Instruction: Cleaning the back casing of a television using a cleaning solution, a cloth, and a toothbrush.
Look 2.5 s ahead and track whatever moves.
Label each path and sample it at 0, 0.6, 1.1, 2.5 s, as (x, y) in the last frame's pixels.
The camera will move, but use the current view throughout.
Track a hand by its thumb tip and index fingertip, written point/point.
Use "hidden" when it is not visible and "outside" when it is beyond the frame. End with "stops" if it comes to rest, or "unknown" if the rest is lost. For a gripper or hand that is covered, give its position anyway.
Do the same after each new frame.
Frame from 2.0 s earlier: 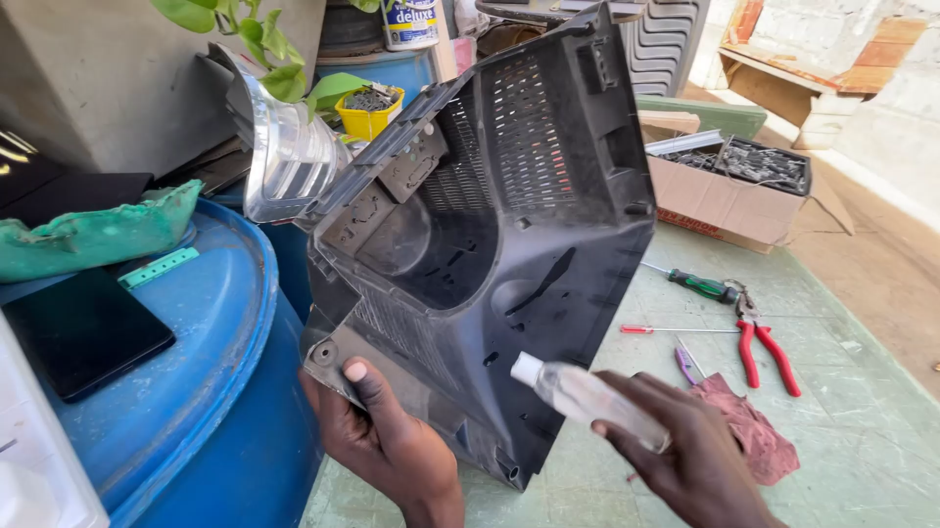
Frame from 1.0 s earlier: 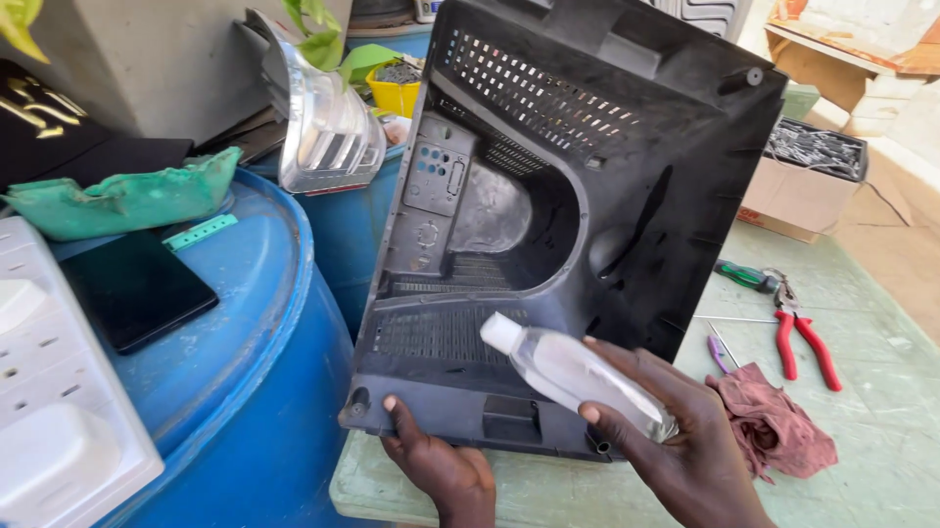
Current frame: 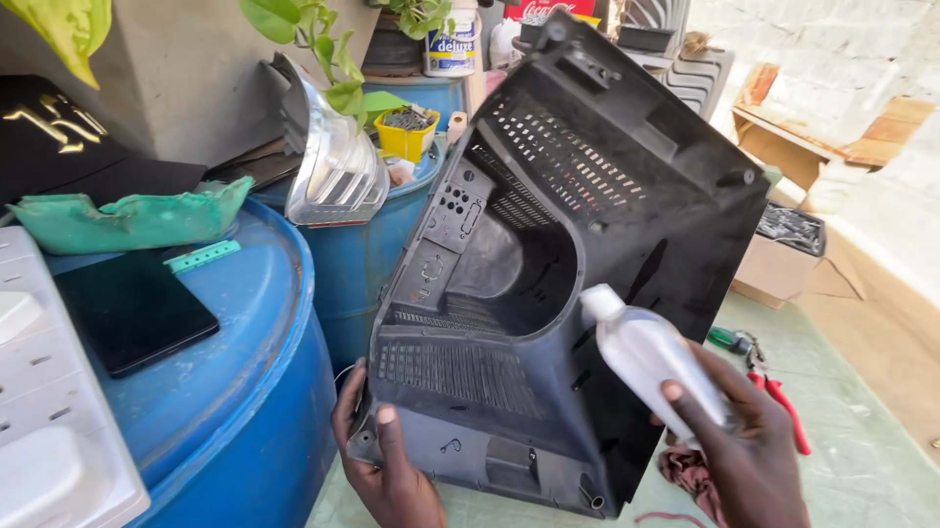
black plastic TV back casing: (546, 279) (574, 313) (632, 320) (562, 306)
clear bottle with white cap: (656, 367) (761, 376) (704, 404) (776, 310)
left hand: (374, 404)/(354, 375) (425, 267)/(409, 244) (523, 300)/(414, 213) (415, 397)/(394, 359)
right hand: (656, 396)/(674, 345) (778, 395)/(782, 366) (708, 419)/(706, 400) (785, 339)/(793, 299)

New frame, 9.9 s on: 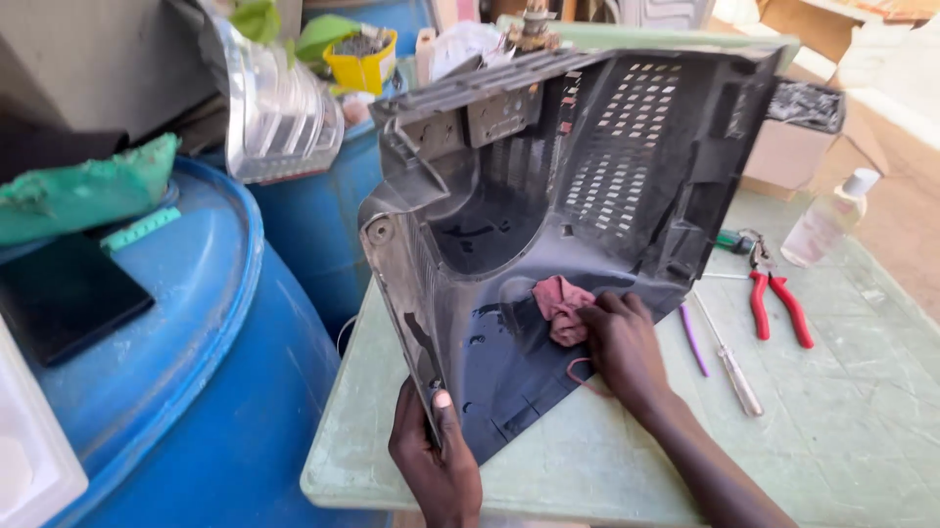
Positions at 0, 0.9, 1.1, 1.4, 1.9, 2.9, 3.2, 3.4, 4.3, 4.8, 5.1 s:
black plastic TV back casing: (546, 242) (556, 218) (569, 223) (575, 219) (575, 223) (585, 215) (575, 217) (574, 215) (583, 223) (565, 222) (570, 225)
dusty pink cloth: (564, 309) (461, 383) (487, 330) (509, 359) (457, 330) (465, 370) (466, 377) (462, 367) (440, 297) (454, 341) (441, 275)
left hand: (436, 389)/(436, 366) (432, 365)/(422, 317) (421, 377)/(412, 314) (444, 372)/(443, 334) (444, 375)/(445, 335) (438, 377)/(438, 320) (443, 378)/(442, 327) (435, 378)/(435, 317) (457, 368)/(431, 306) (456, 362)/(418, 309) (446, 357)/(414, 306)
right hand: (591, 332)/(579, 313) (490, 387)/(470, 371) (492, 362)/(474, 350) (534, 373)/(516, 365) (453, 358)/(448, 345) (465, 393)/(440, 350) (451, 351)/(430, 343) (462, 390)/(443, 359) (451, 308)/(438, 283) (446, 325)/(441, 308) (451, 287)/(440, 256)

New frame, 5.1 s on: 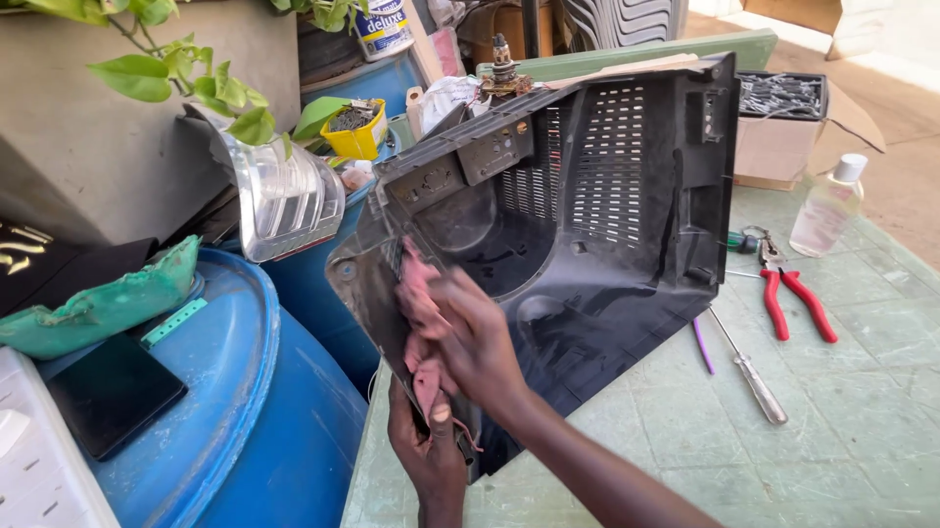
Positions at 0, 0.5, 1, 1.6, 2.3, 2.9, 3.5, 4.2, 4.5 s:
black plastic TV back casing: (540, 252) (538, 246) (534, 254) (527, 263) (532, 256) (534, 262) (523, 258) (512, 282) (512, 282)
dusty pink cloth: (423, 320) (488, 443) (486, 439) (590, 324) (543, 290) (542, 293) (543, 298) (546, 323) (544, 250)
right hand: (435, 330)/(420, 303) (483, 455)/(484, 449) (495, 483)/(488, 470) (598, 346)/(590, 334) (546, 294)/(547, 280) (551, 308)/(536, 302) (557, 308)/(544, 304) (571, 342)/(551, 329) (553, 240)/(540, 220)

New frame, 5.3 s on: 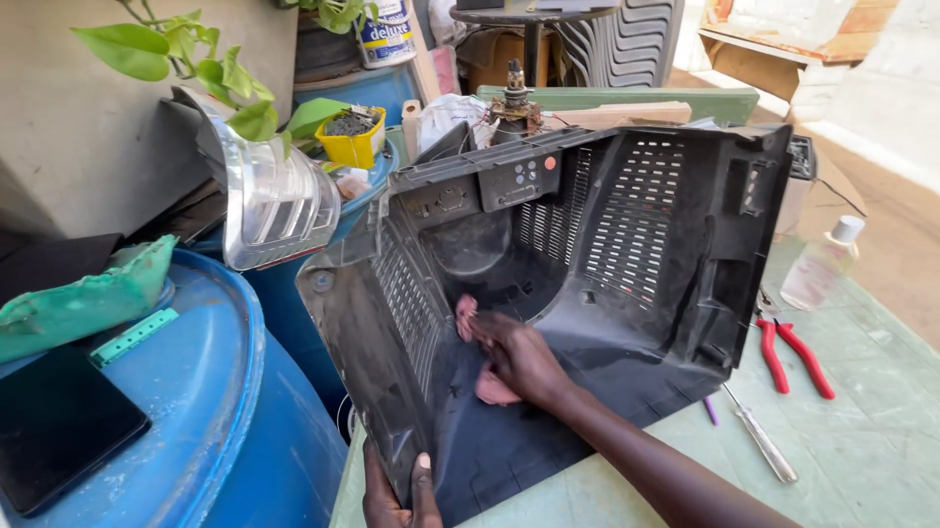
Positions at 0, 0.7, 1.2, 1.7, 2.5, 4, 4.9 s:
black plastic TV back casing: (536, 311) (530, 311) (551, 315) (549, 315) (548, 307) (556, 298) (528, 316)
dusty pink cloth: (480, 349) (509, 311) (530, 318) (483, 351) (548, 354) (544, 306) (539, 382)
left hand: (416, 453)/(387, 417) (422, 461)/(373, 424) (424, 457)/(383, 414) (425, 451)/(386, 413) (421, 447)/(393, 407) (421, 452)/(404, 404) (403, 454)/(373, 418)
right hand: (491, 334)/(468, 303) (514, 323)/(495, 301) (530, 335)/(519, 311) (505, 361)/(492, 342) (544, 316)/(532, 304) (514, 259)/(505, 243) (579, 407)/(536, 368)

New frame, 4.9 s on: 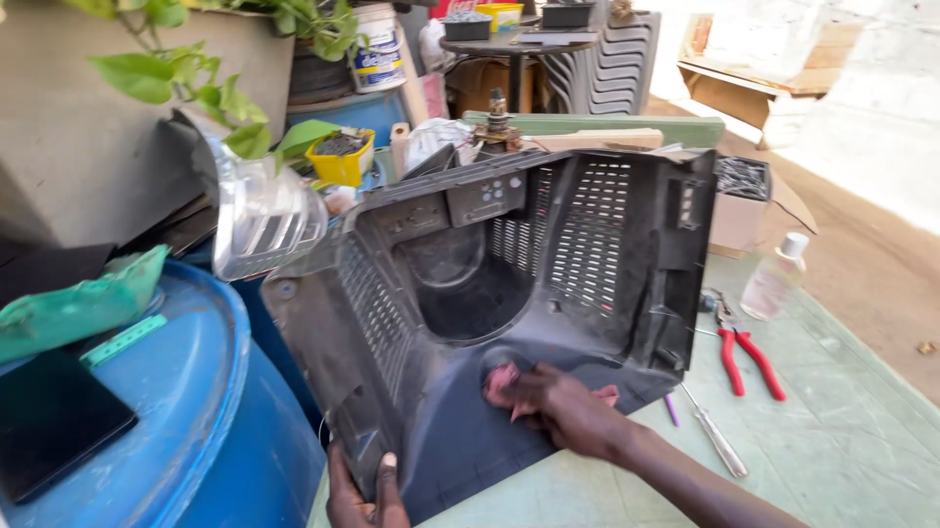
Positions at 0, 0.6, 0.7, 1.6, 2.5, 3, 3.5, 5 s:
black plastic TV back casing: (496, 323) (480, 333) (481, 325) (423, 298) (452, 296) (441, 306) (436, 279) (440, 290)
dusty pink cloth: (510, 389) (683, 418) (670, 417) (546, 487) (571, 410) (526, 410) (544, 498) (467, 449)
left hand: (380, 459)/(352, 424) (337, 420)/(307, 373) (326, 399)/(300, 343) (367, 401)/(340, 381) (430, 437)/(356, 401) (431, 468)/(356, 420) (426, 446)/(365, 410) (423, 457)/(370, 412)
right hand: (546, 412)/(507, 376) (657, 371)/(658, 382) (641, 376)/(647, 397) (535, 480)/(540, 483) (582, 402)/(573, 372) (544, 445)/(519, 420) (470, 512)/(448, 507) (471, 480)/(450, 463)

